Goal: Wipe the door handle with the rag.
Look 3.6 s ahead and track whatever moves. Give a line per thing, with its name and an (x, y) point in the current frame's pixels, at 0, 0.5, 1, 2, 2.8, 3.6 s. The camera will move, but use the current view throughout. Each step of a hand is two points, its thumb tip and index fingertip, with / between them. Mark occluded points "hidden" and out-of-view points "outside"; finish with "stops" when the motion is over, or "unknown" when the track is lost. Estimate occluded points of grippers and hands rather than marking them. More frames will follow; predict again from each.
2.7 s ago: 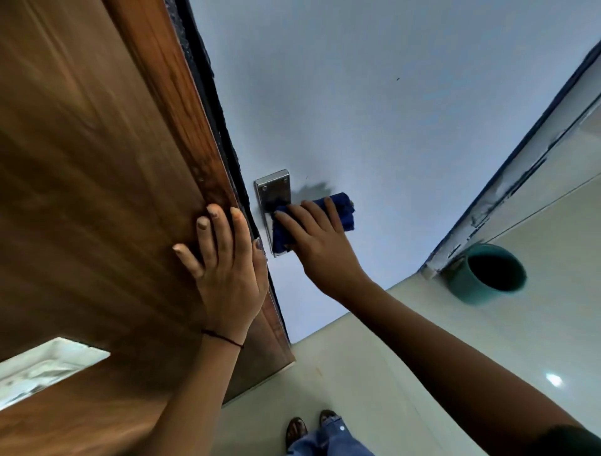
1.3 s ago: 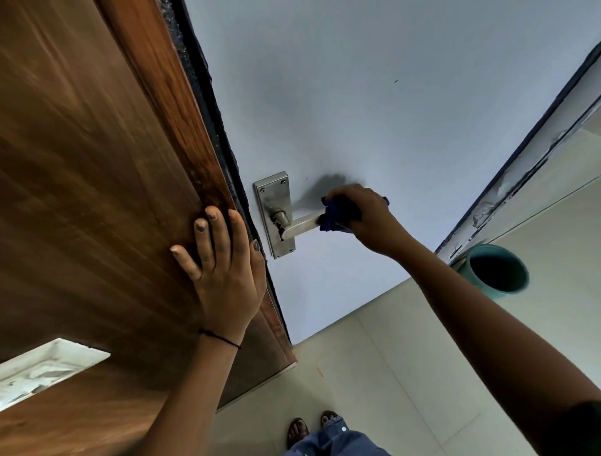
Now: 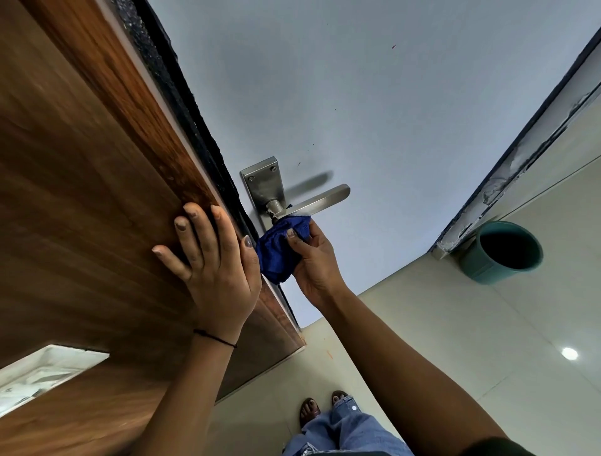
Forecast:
dark blue rag: (281, 248) (283, 250) (326, 216) (328, 204) (275, 243) (548, 258)
left hand: (240, 235)/(210, 204) (239, 236)/(209, 206) (240, 235)/(211, 206) (241, 237)/(212, 205) (242, 238)/(215, 205) (540, 235)/(544, 234)
right hand: (284, 236)/(285, 219) (289, 243)/(297, 220) (321, 227)/(329, 200) (325, 209)/(322, 190) (284, 237)/(289, 216) (596, 223)/(550, 227)

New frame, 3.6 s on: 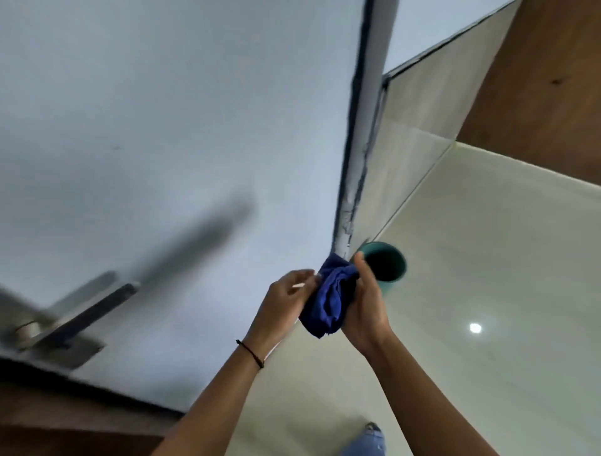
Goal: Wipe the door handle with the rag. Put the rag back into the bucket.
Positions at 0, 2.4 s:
dark blue rag: (330, 296) (371, 279)
left hand: (317, 278)/(323, 275) (372, 285)/(369, 288)
right hand: (351, 257)/(327, 267) (380, 275)/(379, 278)

